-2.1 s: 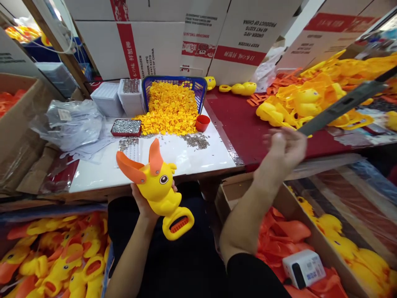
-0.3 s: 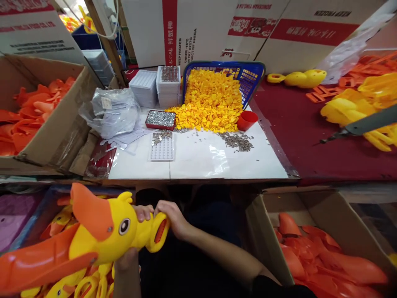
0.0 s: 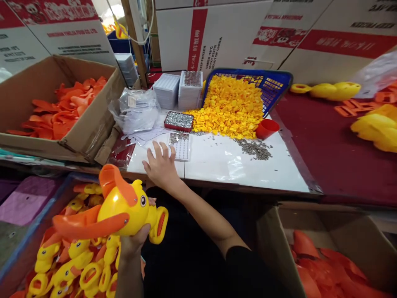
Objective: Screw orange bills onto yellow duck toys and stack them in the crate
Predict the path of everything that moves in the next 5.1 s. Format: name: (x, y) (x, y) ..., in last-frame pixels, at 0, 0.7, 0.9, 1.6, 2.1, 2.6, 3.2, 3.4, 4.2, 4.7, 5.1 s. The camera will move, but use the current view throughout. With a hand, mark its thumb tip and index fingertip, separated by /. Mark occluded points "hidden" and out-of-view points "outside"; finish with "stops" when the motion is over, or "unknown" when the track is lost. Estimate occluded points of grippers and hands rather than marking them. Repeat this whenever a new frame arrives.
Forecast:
yellow duck toy with orange bill: (127, 212) (127, 198) (127, 195) (131, 190) (153, 185) (160, 184) (144, 155) (145, 157) (203, 170) (216, 178) (215, 179)
white plastic strip: hidden hidden hidden (152, 153) (171, 169) (175, 169) (212, 138) (214, 140) (247, 153) (243, 159) (235, 157)
right hand: (144, 164)/(147, 155) (159, 177)/(156, 175) (159, 176)/(156, 178) (162, 157)/(161, 162) (175, 172)/(170, 172) (178, 169)/(176, 174) (218, 152)/(214, 152) (221, 151)/(216, 148) (227, 163)/(223, 164) (225, 164)/(222, 165) (224, 163)/(221, 165)

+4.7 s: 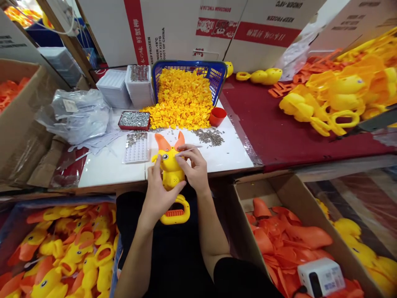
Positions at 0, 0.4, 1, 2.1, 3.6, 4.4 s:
white plastic strip: (191, 148) (184, 147) (188, 168) hidden (162, 184) hidden
left hand: (183, 179)/(161, 156) (155, 157)/(157, 168) (157, 159)/(158, 172) (159, 161)/(159, 174) (172, 169)/(158, 139) unknown
right hand: (177, 156)/(175, 158) (175, 156)/(174, 157) (177, 160)/(176, 161) (178, 156)/(180, 159) (172, 171)/(183, 140) (123, 210)/(124, 175)

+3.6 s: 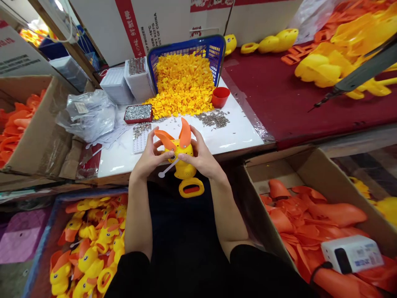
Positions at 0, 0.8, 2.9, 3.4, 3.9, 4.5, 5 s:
yellow duck body without bill: (230, 44) (230, 44) (227, 35) hidden (181, 143) (172, 210) (165, 219)
right hand: (176, 154)/(185, 125) (136, 191)/(135, 163) (228, 47)/(238, 33) outside (187, 174)/(162, 167) (154, 134)/(151, 137) (145, 135)/(143, 139)

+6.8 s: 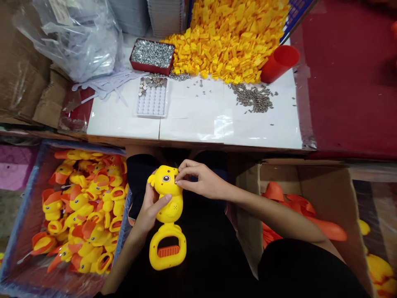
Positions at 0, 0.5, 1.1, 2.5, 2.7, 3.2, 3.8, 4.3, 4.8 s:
yellow duck body without bill: (168, 209) (154, 217) (147, 207) (151, 133) (144, 126) (148, 121) (150, 124) (146, 128) (167, 188)
yellow duck body without bill: hidden hidden hidden hidden hidden hidden outside (289, 39) (314, 102)
left hand: (169, 191)/(159, 171) (150, 196)/(143, 179) (136, 191)/(128, 176) (139, 111)/(120, 97) (131, 111)/(112, 102) (135, 111)/(117, 106) (134, 110)/(120, 103) (132, 112)/(117, 97) (153, 166)/(160, 150)
right hand: (177, 181)/(176, 183) (149, 97)/(143, 101) (133, 147)/(132, 153) outside outside outside outside (311, 86)/(296, 42) (320, 121)/(311, 107)

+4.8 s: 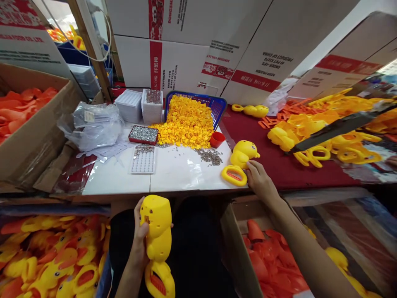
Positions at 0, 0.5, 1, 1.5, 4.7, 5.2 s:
yellow duck body without bill: (158, 242) (167, 248) (168, 192) (180, 193) (188, 195) (191, 197)
left hand: (145, 218)/(149, 202) (162, 218)/(160, 205) (178, 169)/(162, 159) (191, 178)/(174, 160) (189, 180)/(189, 172) (194, 181)/(192, 173)
right hand: (248, 170)/(241, 162) (194, 148)/(188, 145) (191, 143)/(184, 142) (198, 179)/(191, 177) (206, 164)/(201, 162) (199, 177)/(195, 171)

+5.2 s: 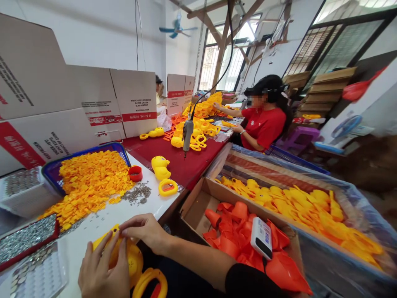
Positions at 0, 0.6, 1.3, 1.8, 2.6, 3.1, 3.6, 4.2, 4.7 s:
gray electric screwdriver: (187, 135) (187, 135) (173, 135) (151, 155) (135, 173) (137, 173) (141, 172) (145, 177) (136, 182)
yellow duck body without bill: (127, 261) (124, 256) (128, 258) (131, 255) (134, 248) (133, 247) stops
left hand: (121, 239)/(116, 232) (119, 238)/(117, 235) (118, 239)/(117, 236) (121, 234)/(122, 234) (125, 231)/(128, 226) (126, 230)/(127, 224) (129, 226)/(125, 222) (131, 225)/(128, 223) (135, 226)/(128, 221)
right hand: (118, 234)/(117, 227) (154, 199)/(150, 192) (169, 137)/(173, 136) (144, 162)/(141, 166) (126, 179)/(127, 184) (129, 176)/(129, 184) (129, 180)/(130, 185) (129, 186)/(133, 188) (120, 198)/(124, 196)

